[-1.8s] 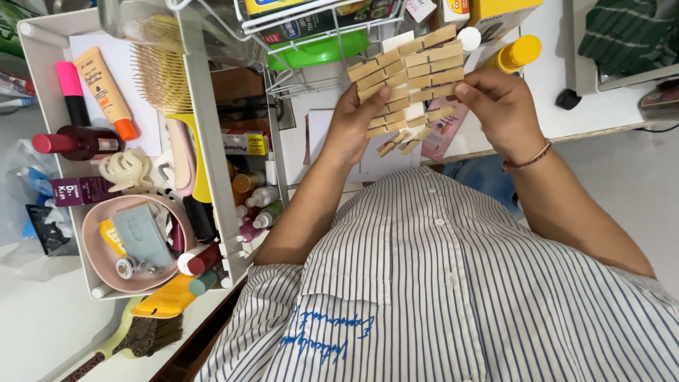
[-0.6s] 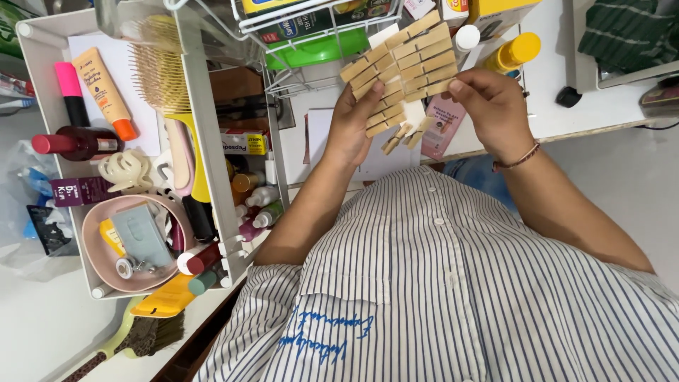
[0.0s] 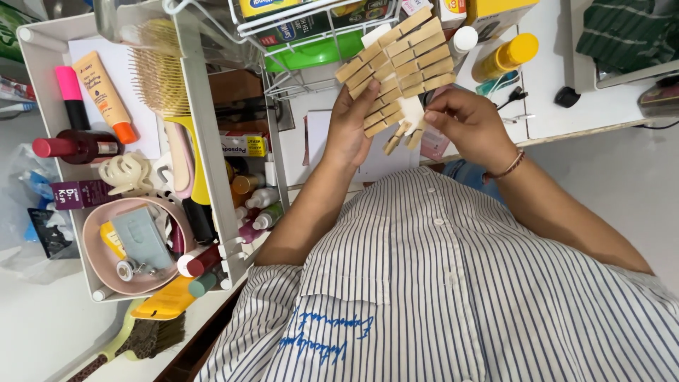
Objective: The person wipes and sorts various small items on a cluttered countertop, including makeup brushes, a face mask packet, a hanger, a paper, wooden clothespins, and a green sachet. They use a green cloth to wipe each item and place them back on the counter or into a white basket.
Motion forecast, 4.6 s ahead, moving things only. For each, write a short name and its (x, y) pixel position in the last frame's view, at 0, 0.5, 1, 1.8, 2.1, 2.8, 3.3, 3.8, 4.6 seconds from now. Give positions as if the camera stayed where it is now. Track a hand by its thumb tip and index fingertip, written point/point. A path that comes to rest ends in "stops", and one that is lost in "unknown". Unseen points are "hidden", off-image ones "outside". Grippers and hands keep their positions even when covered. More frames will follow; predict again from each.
card of wooden clothespins: (396, 72) (397, 74) (397, 71) (392, 69) (395, 68) (399, 71) (410, 78) (412, 81) (401, 71)
wooden clothespin: (417, 135) (419, 135) (427, 128) (439, 123) (453, 112) (464, 112) (467, 110) (450, 113) (446, 72)
wooden clothespin: (395, 139) (397, 140) (402, 138) (403, 136) (410, 137) (412, 141) (412, 147) (410, 149) (423, 130)
left hand: (373, 85)/(377, 67) (372, 85)/(377, 68) (372, 85)/(379, 68) (367, 85)/(373, 68) (367, 85)/(376, 68) (374, 90)/(379, 71) (383, 101)/(389, 83) (385, 102)/(391, 85) (371, 93)/(375, 71)
right hand: (428, 118)/(428, 117) (430, 119)/(425, 112) (415, 154)/(404, 153) (433, 140)/(430, 142) (484, 112)/(461, 129) (476, 122)/(475, 114) (486, 109)/(485, 121) (473, 106)/(466, 115) (410, 151)/(403, 165)

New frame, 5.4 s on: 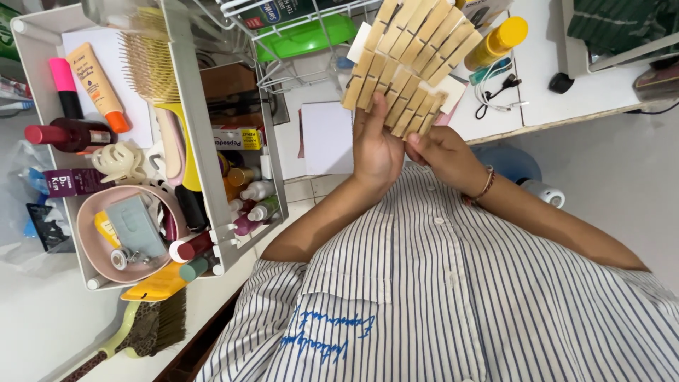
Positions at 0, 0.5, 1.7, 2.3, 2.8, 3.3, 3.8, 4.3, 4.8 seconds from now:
card of wooden clothespins: (408, 66) (428, 72) (426, 114) (433, 106) (417, 101) (417, 111) (415, 108) (412, 95) (400, 103)
dark green striped cloth: (624, 21) (624, 21) (624, 21) outside (435, 81) (453, 75) (469, 71) (405, 152) (474, 76)
left hand: (375, 97)/(384, 75) (411, 113)/(409, 79) (398, 108)/(418, 97) (407, 101)/(425, 88) (403, 94)/(425, 84) (400, 99)/(425, 88) (389, 100)/(413, 87) (376, 98)/(402, 95) (364, 92)/(396, 80)
right hand: (415, 135)/(421, 160) (505, 93)/(443, 78) (570, 70)/(575, 63) (593, 9)/outside (432, 114)/(435, 71) (457, 88)/(466, 50) (464, 75)/(478, 35) (414, 167)/(399, 133) (474, 73)/(472, 45)

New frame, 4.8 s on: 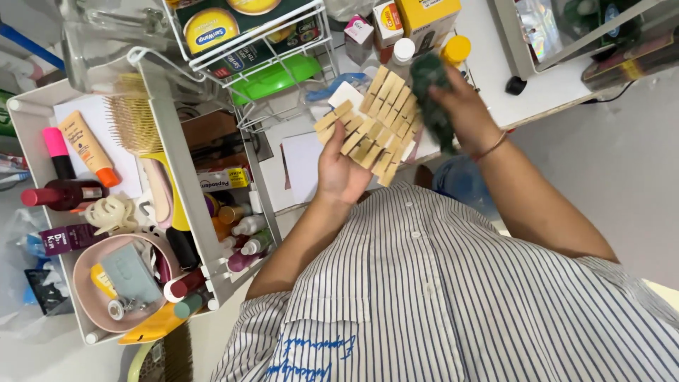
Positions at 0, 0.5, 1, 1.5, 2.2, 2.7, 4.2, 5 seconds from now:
card of wooden clothespins: (371, 127) (410, 139) (396, 139) (385, 148) (334, 166) (339, 155) stops
dark green striped cloth: (432, 95) (425, 94) (432, 102) (409, 109) (459, 109) (454, 116) hidden outside
left hand: (336, 122)/(366, 107) (370, 107)/(365, 95) (336, 113)/(389, 108) (323, 118)/(374, 113) (308, 165)/(324, 146) (307, 149)/(294, 134) outside outside
right hand: (434, 92)/(429, 68) (436, 114)/(409, 116) (430, 103)/(429, 69) (414, 125)/(411, 90) (455, 108)/(461, 80) (450, 115)/(453, 84) unknown

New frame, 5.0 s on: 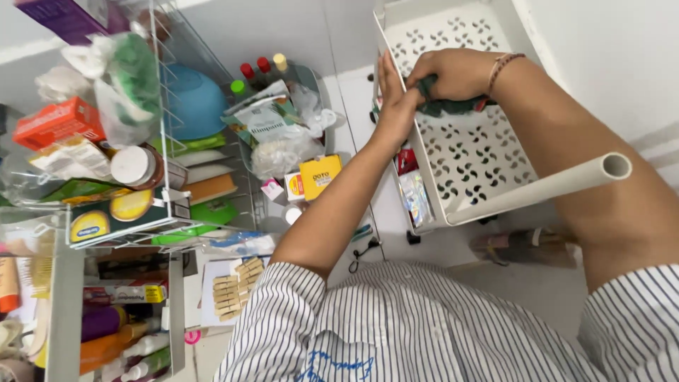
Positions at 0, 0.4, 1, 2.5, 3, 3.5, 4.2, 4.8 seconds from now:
dark green striped cloth: (448, 101) (452, 129) hidden (440, 154) (421, 147) (474, 209) (470, 187) (492, 179)
small pale yellow piece: hidden hidden hidden (421, 177) (421, 177) (421, 177) (434, 138) (392, 201)
left hand: (415, 92)/(385, 52) (419, 99)/(387, 55) (390, 80)/(391, 84) (389, 81)/(373, 54) (398, 78)/(387, 66) unknown
right hand: (429, 94)/(406, 85) (452, 122)/(426, 114) (479, 197)/(454, 192) (431, 137)/(418, 118) (436, 151)/(418, 137) (445, 175)/(448, 161) (453, 160)/(456, 154) (489, 188)/(483, 155)

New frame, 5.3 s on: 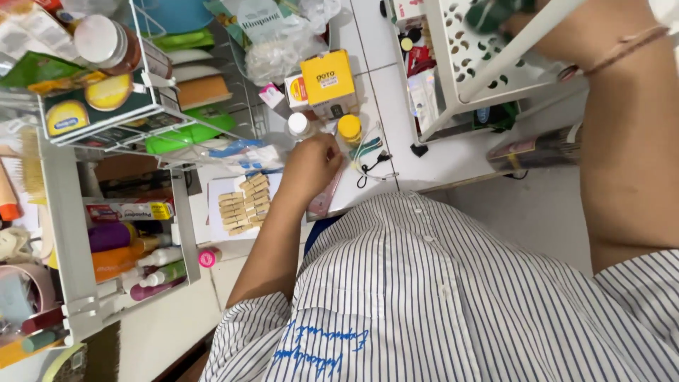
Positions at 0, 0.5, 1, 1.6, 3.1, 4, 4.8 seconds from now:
dark green striped cloth: (494, 15) (576, 89) (446, 168) (472, 150) (347, 225) (338, 132) (253, 181)
green and black packet: (495, 116) (495, 116) (495, 116) (507, 120) (389, 162) (317, 142) (269, 128)
left hand: (342, 157)/(333, 154) (331, 161)/(324, 145) (378, 178)/(374, 168) (402, 175)/(402, 162) (350, 177)/(378, 189) (267, 184)/(288, 173) (223, 157)/(247, 145)
right hand: (507, 30)/(504, 15) (463, 88)/(457, 69) (459, 155)/(451, 146) (502, 119)/(478, 111) (336, 230)/(353, 213) (339, 117)/(340, 100) (259, 212)/(239, 206)

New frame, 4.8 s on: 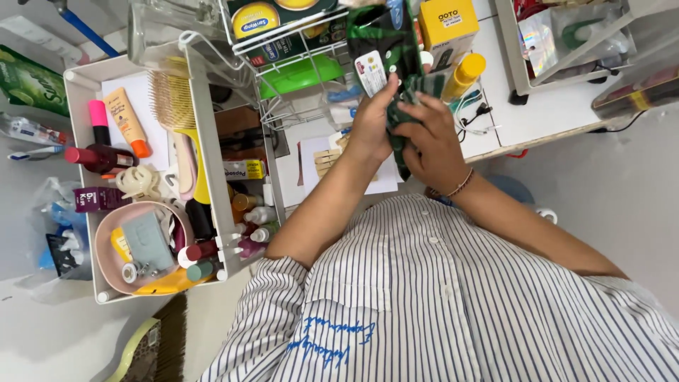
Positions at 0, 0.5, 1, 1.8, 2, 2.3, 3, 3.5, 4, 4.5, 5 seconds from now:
dark green striped cloth: (417, 104) (411, 83) (501, 71) (459, 127) (477, 116) (525, 123) (575, 98) (659, 71) outside (600, 193) (418, 158)
green and black packet: (386, 74) (410, 76) (395, 97) (360, 153) (347, 153) stops
holographic clear plastic packet: (539, 42) (539, 42) (539, 42) (539, 42) (539, 42) (539, 42) (539, 42) (606, 33) (657, 64) (488, 157) (426, 93)
left hand: (391, 76)/(414, 66) (411, 111)/(405, 86) (378, 132)/(376, 96) (366, 174)/(370, 137) (368, 169)/(367, 130) (406, 147)/(411, 114) (469, 117)/(477, 86) (462, 118)/(470, 91) (457, 135)/(465, 101) (449, 170)/(437, 95) (397, 121)/(424, 119)
right hand: (410, 143)/(399, 131) (421, 114)/(405, 109) (512, 50)/(502, 51) (475, 128)/(462, 119) (494, 116)/(485, 107) (544, 124)/(539, 113) (591, 69)/(582, 58) outside/(659, 36) outside (597, 150)/(553, 145) (423, 157)/(430, 120)

